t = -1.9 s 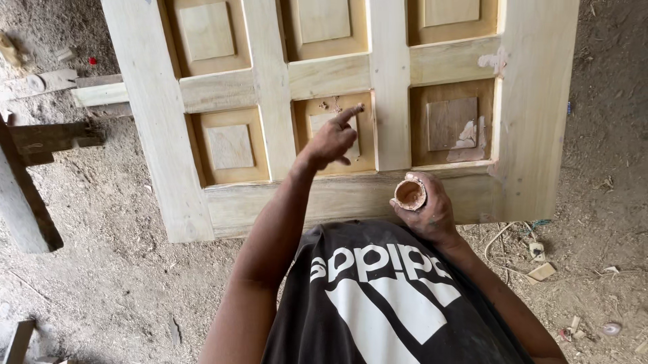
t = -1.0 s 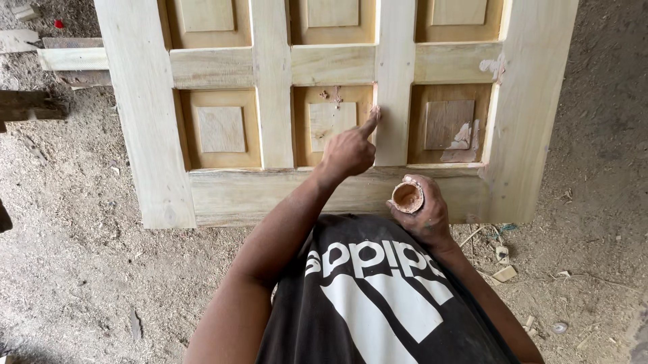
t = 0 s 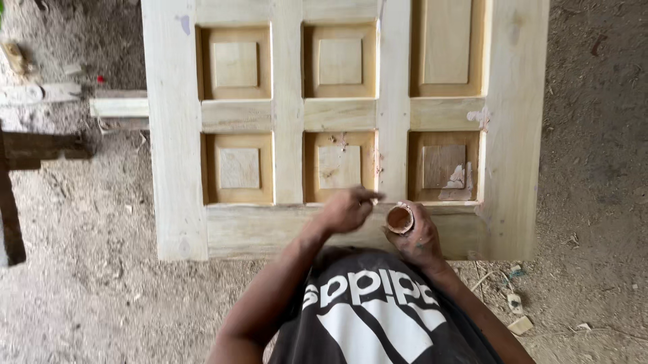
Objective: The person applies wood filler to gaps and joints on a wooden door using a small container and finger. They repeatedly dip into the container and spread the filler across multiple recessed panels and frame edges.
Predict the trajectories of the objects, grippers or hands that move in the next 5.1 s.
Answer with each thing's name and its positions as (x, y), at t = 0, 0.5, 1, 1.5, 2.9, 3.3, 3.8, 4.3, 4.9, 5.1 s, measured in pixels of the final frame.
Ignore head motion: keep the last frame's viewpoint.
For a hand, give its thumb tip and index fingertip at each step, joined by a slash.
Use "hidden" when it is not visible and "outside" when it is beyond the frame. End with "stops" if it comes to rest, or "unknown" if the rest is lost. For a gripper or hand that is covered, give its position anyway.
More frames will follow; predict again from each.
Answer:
small round cup of wood filler: (400, 219) (399, 190) (423, 95) (424, 91) (420, 93) (421, 88) (418, 94) (418, 88) (406, 101) (409, 95)
left hand: (370, 204)/(383, 196) (394, 218)/(403, 199) (363, 82)/(366, 52) (376, 55)/(378, 35) (356, 54)/(375, 16) (352, 29)/outside (351, 57)/(371, 16) (351, 39)/outside (335, 54)/(331, 6) (323, 89)/(321, 89)
right hand: (385, 229)/(401, 204) (394, 194)/(409, 173) (399, 97)/(428, 83) (400, 88)/(431, 79) (398, 93)/(428, 80) (397, 90)/(431, 77) (396, 95)/(427, 82) (395, 90)/(425, 79) (396, 91)/(422, 80) (395, 91)/(419, 79)

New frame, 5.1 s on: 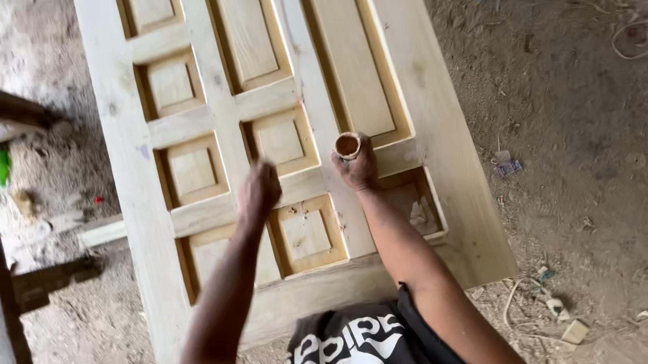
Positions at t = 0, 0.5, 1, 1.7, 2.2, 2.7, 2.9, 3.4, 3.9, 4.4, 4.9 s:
small round cup of wood filler: (347, 146) (286, 293) outside outside (132, 293) (246, 301) (240, 305) (236, 306) (237, 307) (242, 302) (249, 298)
left hand: (271, 164)/(270, 163) (223, 335)/(227, 352) outside outside (77, 306)/(82, 301) (224, 208)/(233, 207) (289, 192)/(303, 196) (297, 201)/(297, 200) (309, 326)/(325, 324) (342, 209)/(350, 206) (248, 248)/(246, 248)
right hand: (334, 146)/(351, 130) (285, 300)/(277, 287) outside outside (119, 298)/(134, 283) (236, 287)/(261, 296) (239, 289)/(261, 298) (232, 287)/(257, 299) (231, 287)/(256, 297) (237, 283)/(260, 296) (238, 280)/(258, 295)

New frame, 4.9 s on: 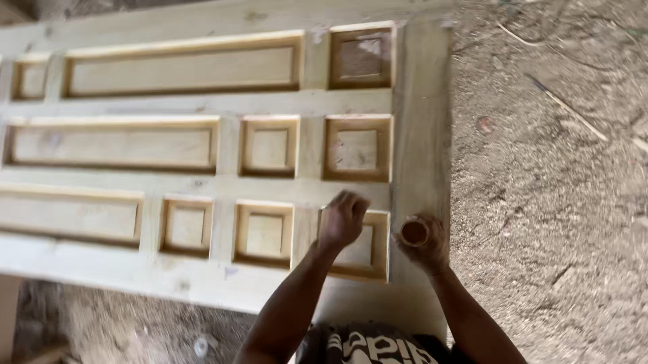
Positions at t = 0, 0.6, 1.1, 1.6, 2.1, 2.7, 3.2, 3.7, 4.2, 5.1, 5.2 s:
small round cup of wood filler: (414, 233) (364, 258) outside outside (187, 350) (235, 325) (249, 326) (287, 347) (305, 351) (309, 348) (310, 348)
left hand: (361, 204)/(360, 208) outside outside outside outside/(193, 349) (214, 361)/(236, 342) (224, 343)/(251, 337) (258, 330)/(283, 310) (297, 309)/(318, 300) (264, 294)/(280, 278) (254, 289)/(271, 273)
right hand: (393, 239)/(414, 220) (356, 265)/(359, 244) outside outside (186, 342)/(187, 333) (232, 322)/(245, 312) (252, 316)/(266, 313) (279, 332)/(304, 337) (291, 338)/(320, 344) stops

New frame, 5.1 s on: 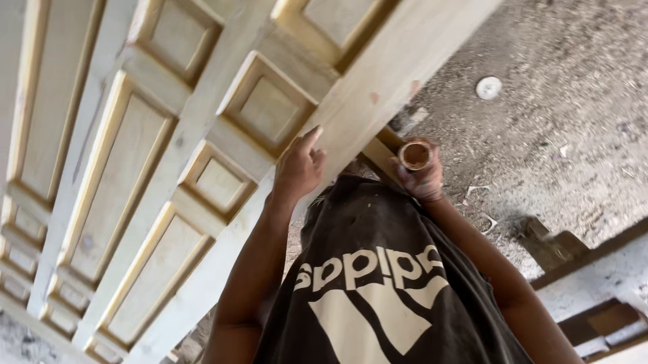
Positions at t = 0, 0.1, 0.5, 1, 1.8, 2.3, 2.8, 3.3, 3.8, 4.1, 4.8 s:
small round cup of wood filler: (414, 156) (415, 154) (418, 151) (418, 151) (403, 158) (384, 166) (392, 157) (412, 150) (408, 149) (405, 150) (369, 132)
left hand: (322, 154)/(319, 128) (309, 159)/(305, 130) (326, 155)/(326, 122) (356, 115)/(309, 105) (347, 140)/(330, 114) (381, 200)/(380, 170) (372, 186)/(378, 160) (343, 137)/(312, 103) (336, 118)/(329, 72) (322, 125)/(324, 81) (302, 106)/(312, 78)
right hand: (391, 162)/(415, 139) (391, 161)/(415, 139) (391, 159)/(412, 140) (393, 159)/(412, 140) (392, 158)/(406, 137) (368, 165)/(386, 140) (379, 158)/(398, 136) (388, 156)/(409, 136) (387, 155)/(408, 135) (387, 156)/(408, 135) (349, 147)/(375, 127)

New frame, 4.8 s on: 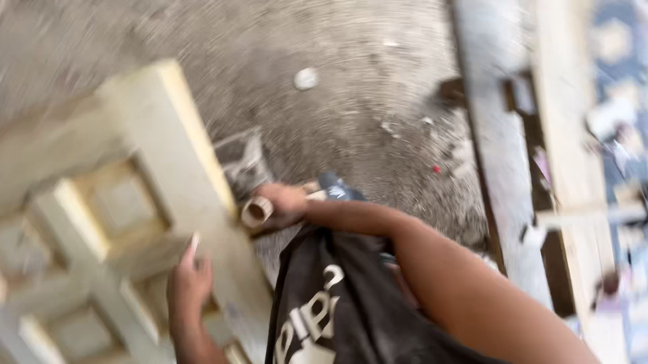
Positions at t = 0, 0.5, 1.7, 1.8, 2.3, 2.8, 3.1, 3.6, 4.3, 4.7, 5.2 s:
small round cup of wood filler: (257, 211) (343, 218) (623, 173) (620, 166) (615, 151) (616, 152) (614, 157) (617, 166) (613, 161) stops
thin stirring stick: hidden (602, 130) (602, 130) (602, 128) outside outside outside outside hidden hidden hidden
left hand: (209, 254)/(195, 234) (338, 267)/(335, 234) (574, 129)/(586, 113) (587, 127)/(593, 116) outside/(646, 141) (625, 154)/(613, 152) (643, 163)/(629, 160) outside/(637, 169) (640, 165)/(633, 161) (625, 165)/(618, 164) (626, 161)/(624, 160)
right hand: (261, 232)/(256, 205) (336, 229)/(345, 210) (607, 169)/(641, 163) (606, 163)/(637, 156) (604, 156)/(623, 143) (604, 153)/(627, 143) (600, 158)/(629, 148) (607, 164)/(637, 158) (598, 162)/(627, 154) (600, 161)/(625, 156) (603, 160)/(623, 158)

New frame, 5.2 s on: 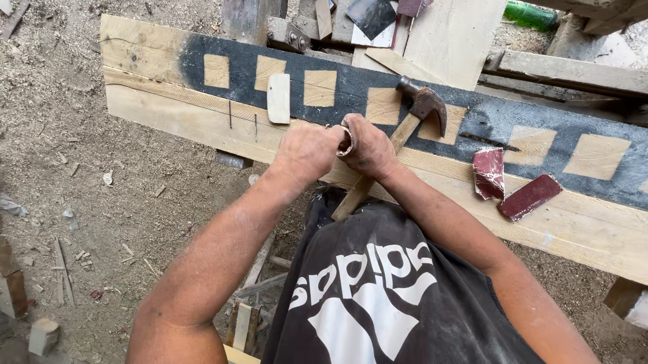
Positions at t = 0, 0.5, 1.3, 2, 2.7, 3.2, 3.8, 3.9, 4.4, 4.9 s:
thin stirring stick: hidden hidden hidden (336, 147) hidden hidden (331, 152) (329, 156) (322, 155) (304, 115)
left hand: (332, 143)/(333, 140) (339, 139)/(335, 138) (324, 150)/(323, 147) (319, 159)/(322, 155) (325, 150)/(322, 150) (332, 159)/(333, 154) (329, 159)/(329, 156) (325, 176)/(326, 167) (312, 159)/(312, 163) (302, 138)/(296, 122)

